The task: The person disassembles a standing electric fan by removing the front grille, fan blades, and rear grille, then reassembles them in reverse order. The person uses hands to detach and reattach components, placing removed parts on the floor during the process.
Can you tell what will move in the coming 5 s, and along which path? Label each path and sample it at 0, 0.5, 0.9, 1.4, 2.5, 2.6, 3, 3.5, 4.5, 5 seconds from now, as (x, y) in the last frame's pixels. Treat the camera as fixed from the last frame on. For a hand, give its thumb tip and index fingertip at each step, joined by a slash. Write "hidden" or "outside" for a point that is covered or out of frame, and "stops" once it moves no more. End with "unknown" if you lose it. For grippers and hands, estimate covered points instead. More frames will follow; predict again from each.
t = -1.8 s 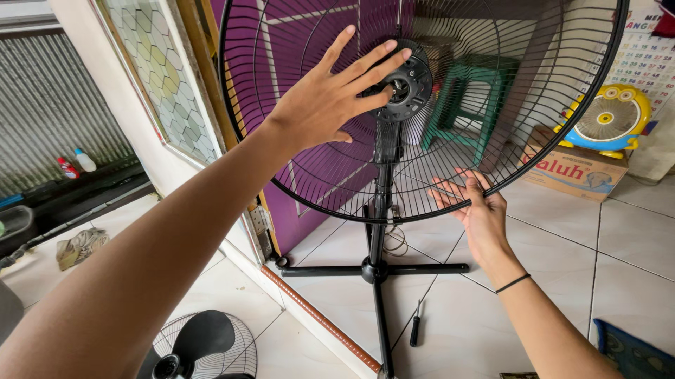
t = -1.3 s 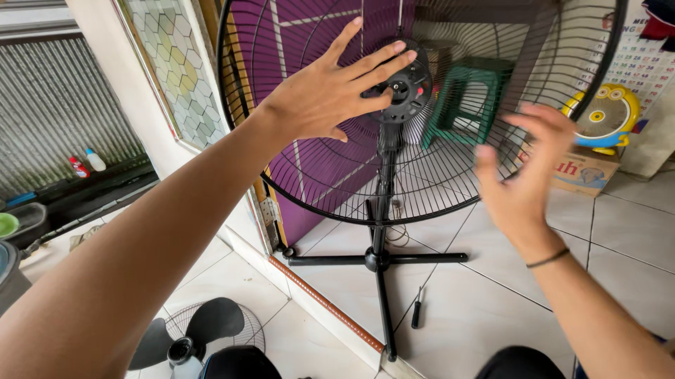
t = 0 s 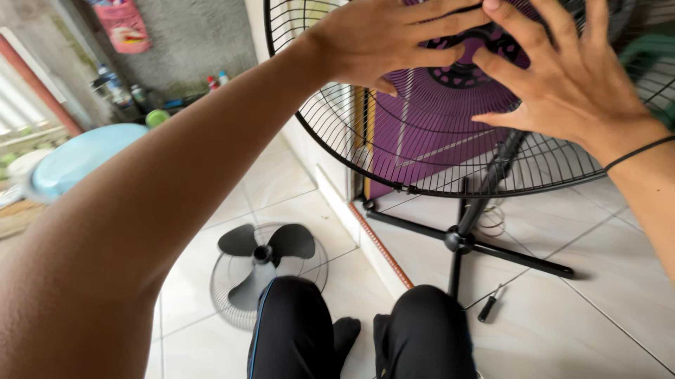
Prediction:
black wire rear fan grille: (471, 55) (384, 84) (238, 155) (163, 280) (171, 285) (171, 289) (177, 310) (185, 318) stops
left hand: (384, 96)/(455, 52) (324, 130)/(364, 88) (230, 203)/(253, 152) (191, 340)/(195, 290) (199, 330)/(196, 286) (201, 335)/(198, 290) (210, 356)/(207, 310) (214, 366)/(212, 318) (205, 323)/(184, 311) (206, 324)/(186, 312)
right hand: (483, 124)/(488, 63) (399, 140)/(397, 89) (291, 187)/(275, 147) (231, 304)/(205, 282) (224, 300)/(204, 278) (225, 305)/(205, 283) (229, 329)/(211, 307) (232, 337)/(210, 315) (213, 329)/(199, 303) (217, 333)/(207, 305)

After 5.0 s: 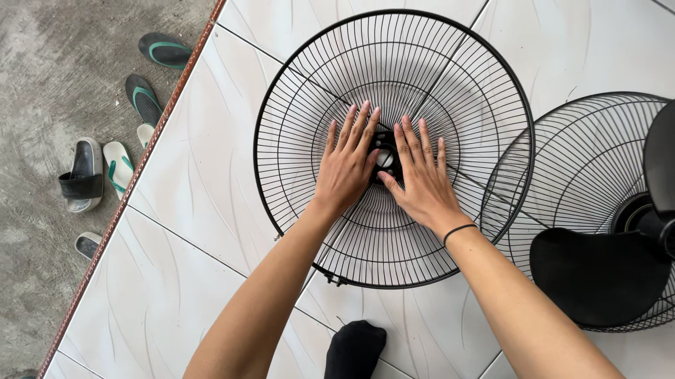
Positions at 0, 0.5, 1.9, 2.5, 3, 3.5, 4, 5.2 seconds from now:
black wire rear fan grille: (386, 157) outside stops
left hand: (379, 150)/(374, 110) (406, 160)/(413, 116) unknown
right hand: (379, 175)/(399, 126) (441, 190)/(473, 140) unknown

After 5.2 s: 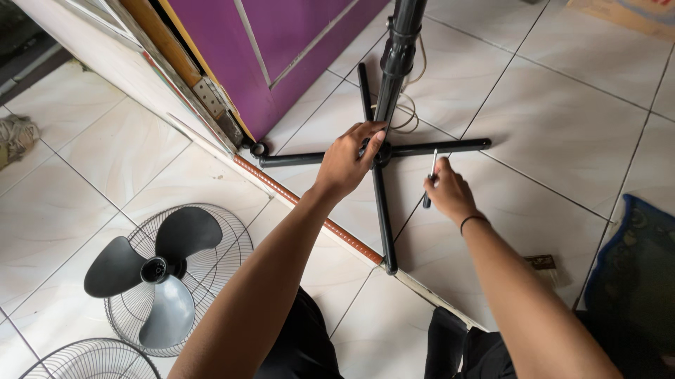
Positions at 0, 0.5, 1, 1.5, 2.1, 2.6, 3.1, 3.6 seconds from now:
black-handled screwdriver: (431, 181) (480, 34) (470, 56) (475, 60) (479, 64) (475, 66) (472, 69) (485, 84)
black fan stand with motor: (398, 58) (398, 58) (398, 58) (405, 60) (405, 72) (406, 78) (410, 73) (403, 70)
left hand: (385, 133)/(384, 126) (375, 131)/(373, 119) outside outside outside outside outside outside
right hand: (425, 179)/(437, 172) (459, 45)/(472, 35) (446, 65)/(453, 57) (453, 66)/(458, 61) (454, 70)/(458, 63) (451, 71)/(454, 65) (449, 73)/(451, 68) (468, 91)/(470, 81)

